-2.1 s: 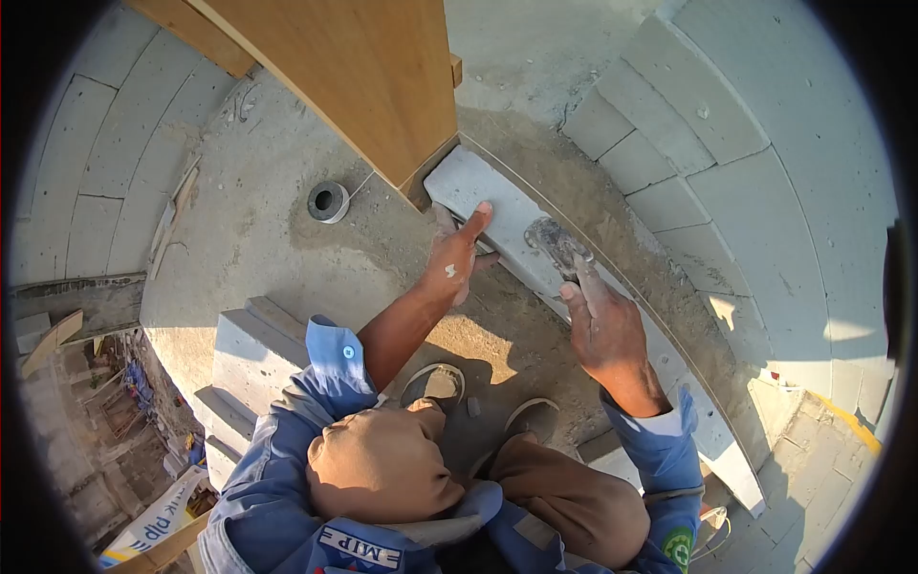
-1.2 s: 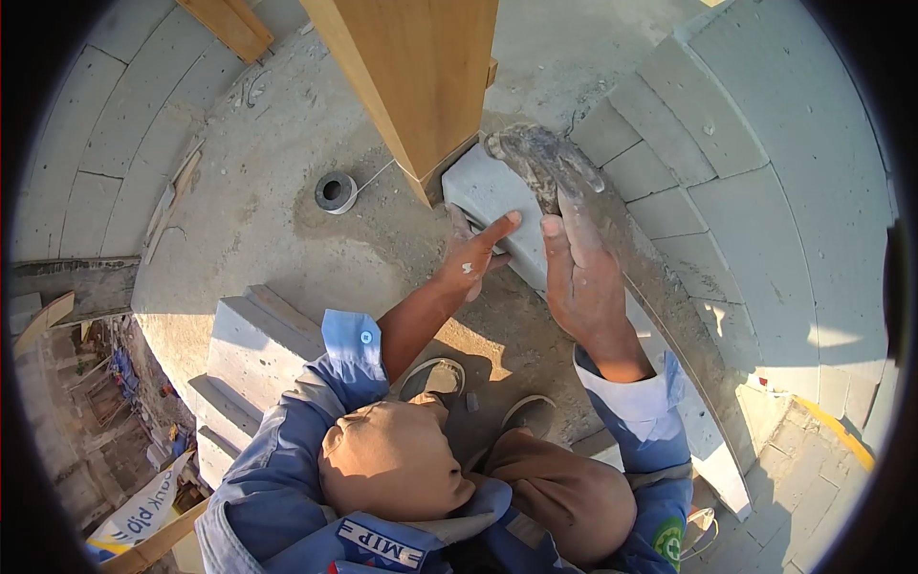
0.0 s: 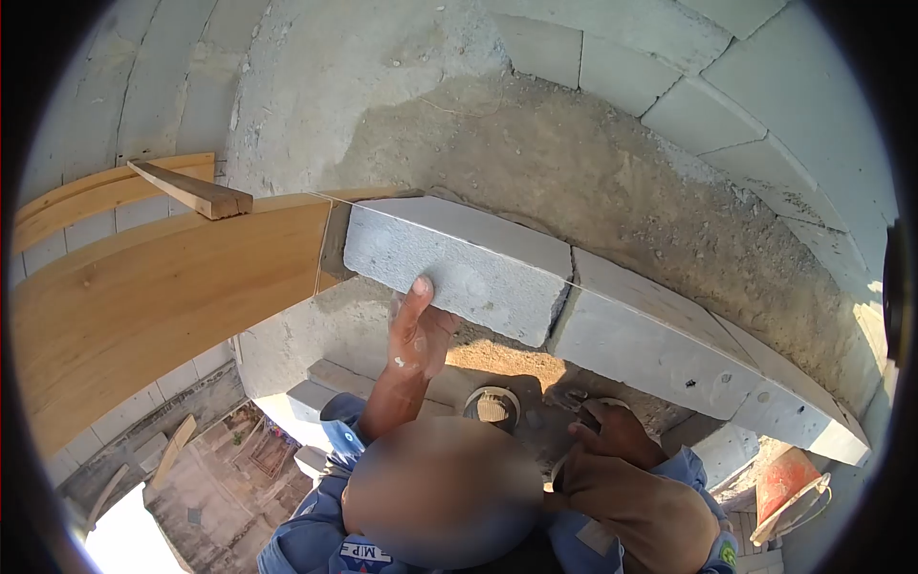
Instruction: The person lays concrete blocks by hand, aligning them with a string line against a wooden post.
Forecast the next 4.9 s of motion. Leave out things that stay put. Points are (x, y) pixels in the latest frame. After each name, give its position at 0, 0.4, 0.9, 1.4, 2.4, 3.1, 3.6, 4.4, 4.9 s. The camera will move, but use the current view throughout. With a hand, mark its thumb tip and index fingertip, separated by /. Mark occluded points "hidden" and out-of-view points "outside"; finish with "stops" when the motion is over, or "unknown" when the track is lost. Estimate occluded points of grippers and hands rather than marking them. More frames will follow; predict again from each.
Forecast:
claw hammer: (585, 412) (580, 401) (583, 397) (601, 434) (451, 151) (655, 445) (592, 410) (584, 397) (585, 404)
right hand: (573, 433)/(585, 415) (581, 422)/(590, 403) (583, 420)/(592, 398) (605, 484)/(591, 449) (462, 174)/(499, 196) (661, 488)/(654, 441) (594, 436)/(593, 409) (588, 422)/(593, 399) (582, 423)/(595, 401)

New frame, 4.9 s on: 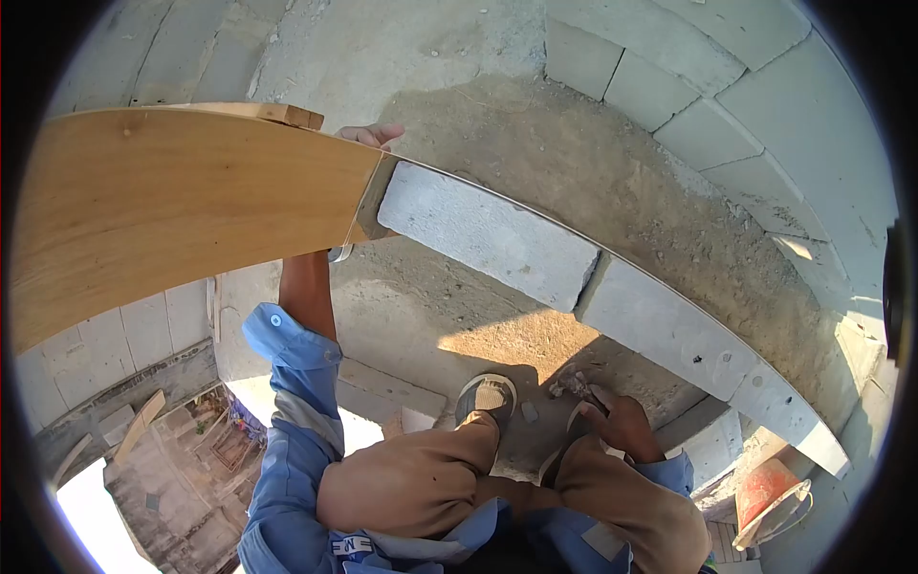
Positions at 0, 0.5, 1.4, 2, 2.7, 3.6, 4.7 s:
left hand: (379, 188)/(372, 151) (380, 214)/(375, 154) (315, 157)/(339, 143) (349, 297)/(333, 275) (406, 308)/(368, 257) (420, 270)/(379, 222) (424, 253)/(370, 227)
right hand: (584, 411)/(593, 392) (581, 413)/(593, 394) (563, 418)/(579, 405) (552, 398)/(567, 380) (570, 400)/(580, 379) (583, 408)/(596, 382) (591, 394)/(599, 362)

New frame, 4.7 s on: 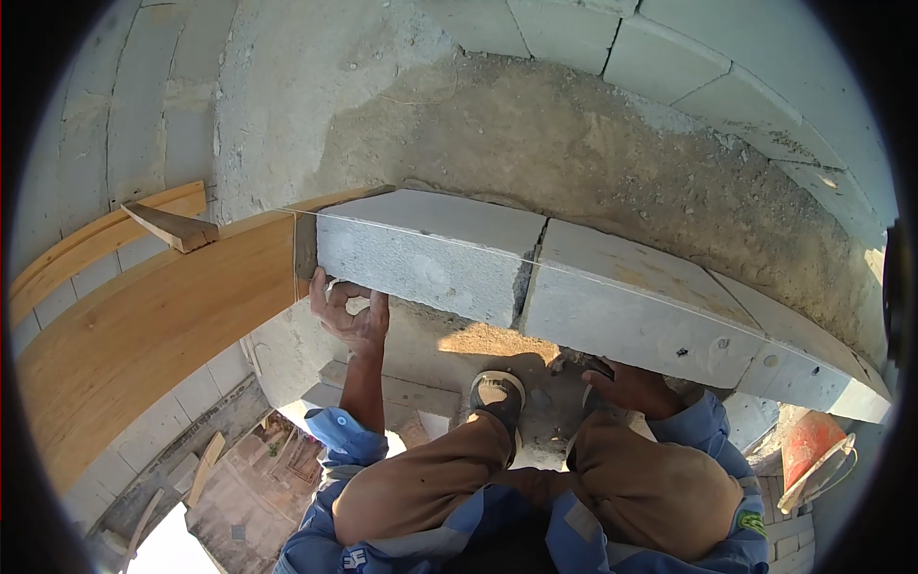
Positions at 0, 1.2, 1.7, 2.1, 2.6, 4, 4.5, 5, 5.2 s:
claw hammer: (591, 363) (558, 381) (301, 338) (348, 291) (423, 112) (337, 177) (333, 293) (447, 336) (471, 339)
left hand: (383, 277)/(319, 274) (391, 276)/(326, 256) (382, 284)/(317, 260) (380, 282)/(318, 261) (412, 281)/(324, 252) (409, 281)/(325, 254) (409, 284)/(323, 256) (412, 282)/(320, 259) (410, 284)/(316, 263)
right hand: (590, 380)/(596, 343) (568, 411)/(567, 379) (354, 378)/(301, 348) (391, 331)/(355, 279) (438, 132)/(454, 87) (370, 211)/(360, 156) (390, 329)/(331, 294) (500, 381)/(458, 344) (521, 384)/(489, 352)

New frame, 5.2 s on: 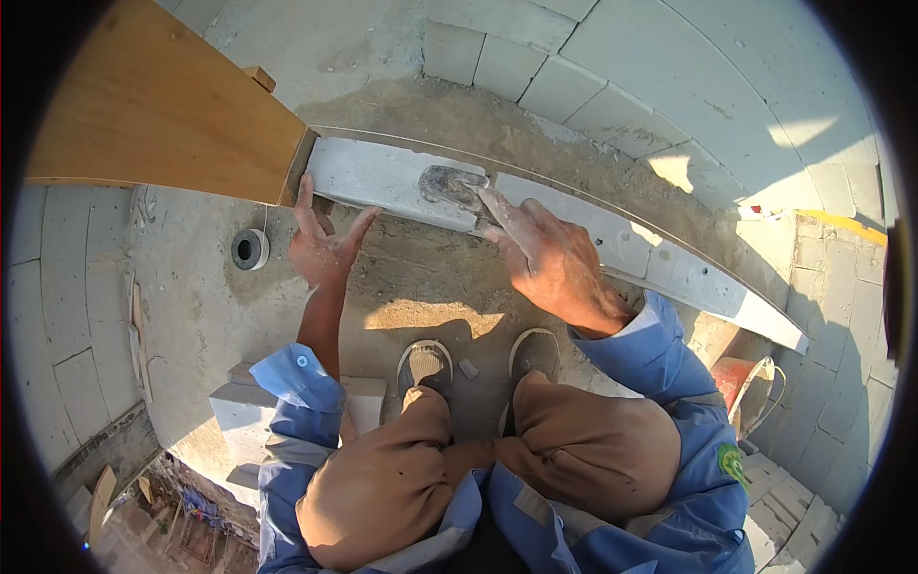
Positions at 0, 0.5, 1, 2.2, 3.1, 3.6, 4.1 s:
claw hammer: (470, 197) (495, 321) (481, 277) (648, 255) (604, 245) (597, 250) (534, 330)
left hand: (379, 214)/(304, 178) (411, 224)/(380, 165) (434, 224)/(401, 149) (490, 260)/(499, 214) stops
right hand: (502, 244)/(491, 193) (504, 334)/(509, 311) (492, 292)/(494, 269) (637, 279)/(637, 251) (610, 276)/(615, 256) (592, 286)/(598, 270) (527, 350)/(542, 351)

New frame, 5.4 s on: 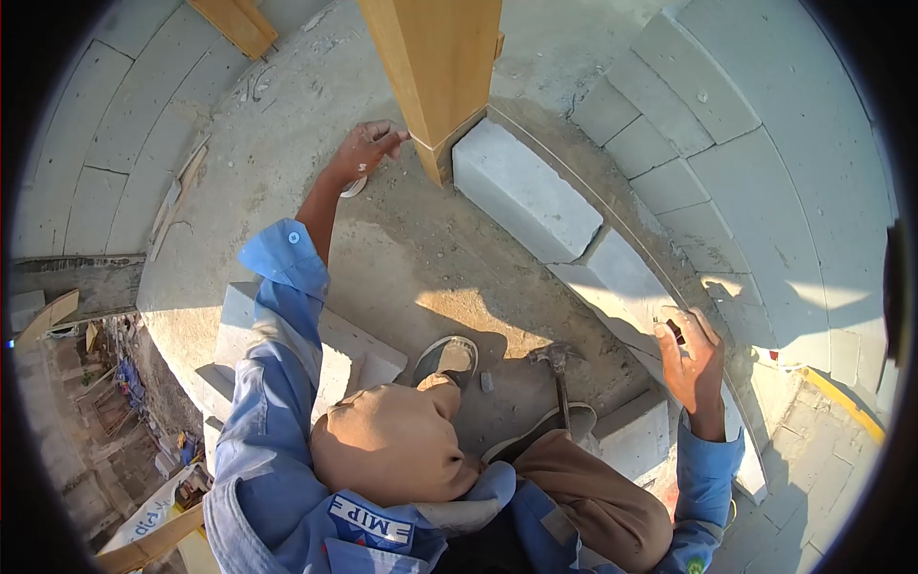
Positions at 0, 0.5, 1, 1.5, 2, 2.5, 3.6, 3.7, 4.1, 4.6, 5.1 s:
spool of white string: (351, 182) (351, 182) hidden hidden hidden hidden (657, 252) (589, 258) (286, 285) (168, 158) (491, 69)
left hand: (403, 129)/(404, 127) (444, 82)/(443, 76) (475, 38)/(475, 42) (464, 48)/(456, 51) (395, 174)/(385, 153) (403, 114)/(397, 94) (577, 352)/(608, 249) (635, 351)/(621, 224) (286, 369)/(320, 250) (173, 154)/(173, 160) (465, 56)/(468, 57)
right hand: (668, 327)/(671, 313) (574, 145)/(578, 141) (474, 77)/(464, 84) (540, 77)/(530, 93) (550, 112)/(541, 104) (549, 105)/(573, 93) (643, 321)/(725, 199) (588, 324)/(666, 230) (616, 325)/(650, 250) (605, 186)/(616, 144) (515, 85)/(542, 53)

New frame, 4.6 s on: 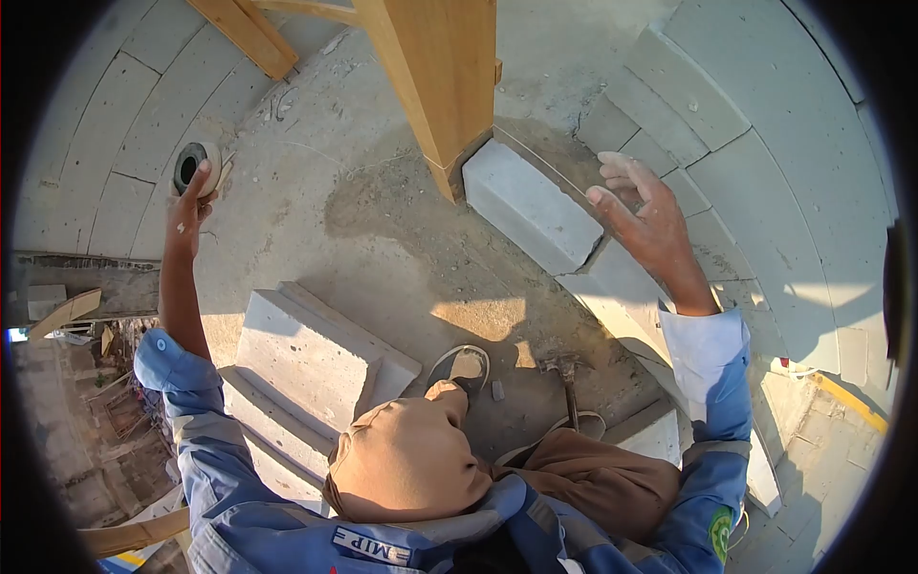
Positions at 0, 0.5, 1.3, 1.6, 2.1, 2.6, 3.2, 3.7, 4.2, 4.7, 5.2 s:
spool of white string: (197, 171) (499, 87) (716, 238) (507, 305) (90, 337) (249, 27) (594, 4) (811, 515) (715, 477) (753, 496) (779, 493)
left hand: (206, 166)/(204, 172) (471, 81)/(475, 81) (497, 250)/(504, 220) (511, 319)/(511, 276) (126, 336)/(135, 346) (252, 24)/(250, 31) (487, 66)/(484, 55) (582, 226)/(585, 243) outside (556, 255)/(546, 215) (493, 221)/(476, 225)
right hand: (595, 195)/(606, 157) (517, 106)/(542, 75) (714, 268)/(735, 195) (545, 389)/(599, 255) (636, 271)/(660, 220) (616, 160)/(628, 130) outside (809, 520)/(826, 495) (717, 486)/(720, 481) (756, 509)/(755, 495) (791, 503)/(794, 489)

